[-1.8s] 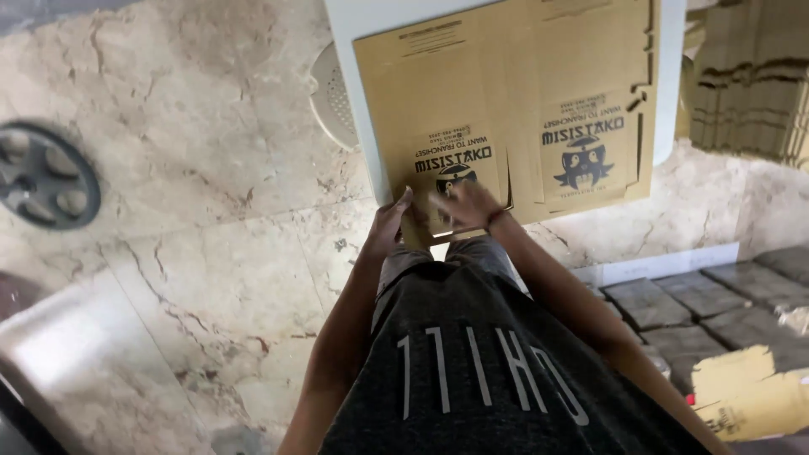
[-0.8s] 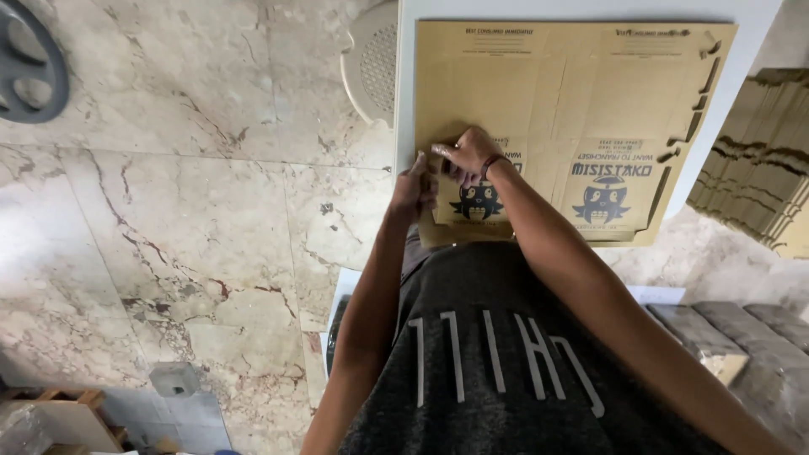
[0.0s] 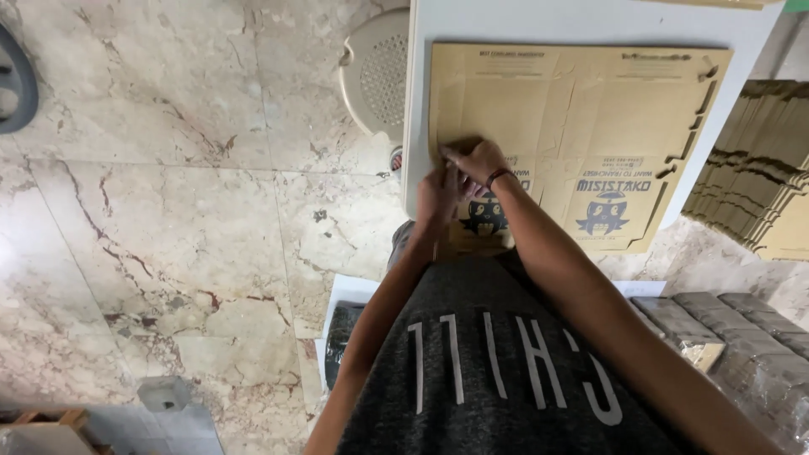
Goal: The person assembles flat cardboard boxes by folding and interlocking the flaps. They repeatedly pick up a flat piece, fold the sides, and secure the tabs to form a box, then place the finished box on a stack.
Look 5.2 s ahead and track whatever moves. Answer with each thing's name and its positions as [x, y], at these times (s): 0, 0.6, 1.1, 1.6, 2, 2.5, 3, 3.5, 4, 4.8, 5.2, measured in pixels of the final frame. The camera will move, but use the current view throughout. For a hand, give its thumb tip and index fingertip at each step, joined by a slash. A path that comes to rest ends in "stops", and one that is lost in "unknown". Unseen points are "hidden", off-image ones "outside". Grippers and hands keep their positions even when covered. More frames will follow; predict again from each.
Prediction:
printed die-cut cardboard sheets: [560, 152] [559, 152] [563, 143] [571, 151] [582, 146] [565, 161] [568, 166] [565, 157] [565, 149] [570, 140] [560, 144]
left hand: [466, 170]/[463, 183] [446, 151]/[456, 174] [462, 178]/[459, 177] [447, 144]/[460, 164] [528, 155]/[515, 179] [443, 175]/[445, 172] [477, 248]/[481, 248] [433, 237]/[423, 230] [553, 140]/[529, 81] [533, 158]/[528, 95] [517, 161]/[519, 102]
right hand: [426, 159]/[460, 179] [447, 166]/[473, 183] [463, 162]/[470, 175] [443, 154]/[463, 170] [433, 131]/[454, 152] [526, 159]/[534, 178] [568, 202]/[571, 216] [558, 204]/[569, 221] [558, 191]/[546, 209] [562, 173]/[545, 195] [551, 176]/[535, 199]

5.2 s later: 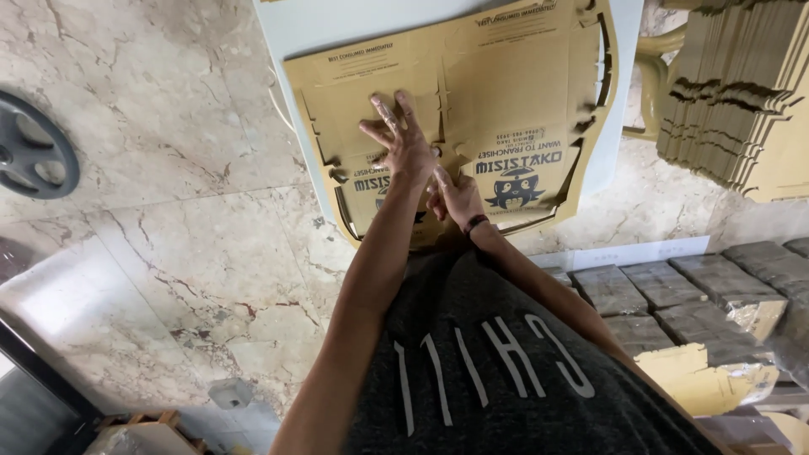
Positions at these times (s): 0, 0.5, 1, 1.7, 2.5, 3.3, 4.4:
printed die-cut cardboard sheets: [449, 129] [445, 122] [446, 110] [450, 132] [446, 134] [442, 133] [450, 129]
left hand: [422, 152]/[400, 95] [409, 155]/[401, 96] [410, 145]/[396, 90] [456, 151]/[446, 155] [461, 145]/[475, 160] [443, 149]/[454, 174] [451, 143]/[463, 151]
right hand: [436, 165]/[430, 190] [457, 171]/[438, 183] [458, 169]/[439, 192] [470, 142]/[484, 170] [464, 137]/[477, 165] [447, 134]/[468, 167] [462, 143]/[469, 144]

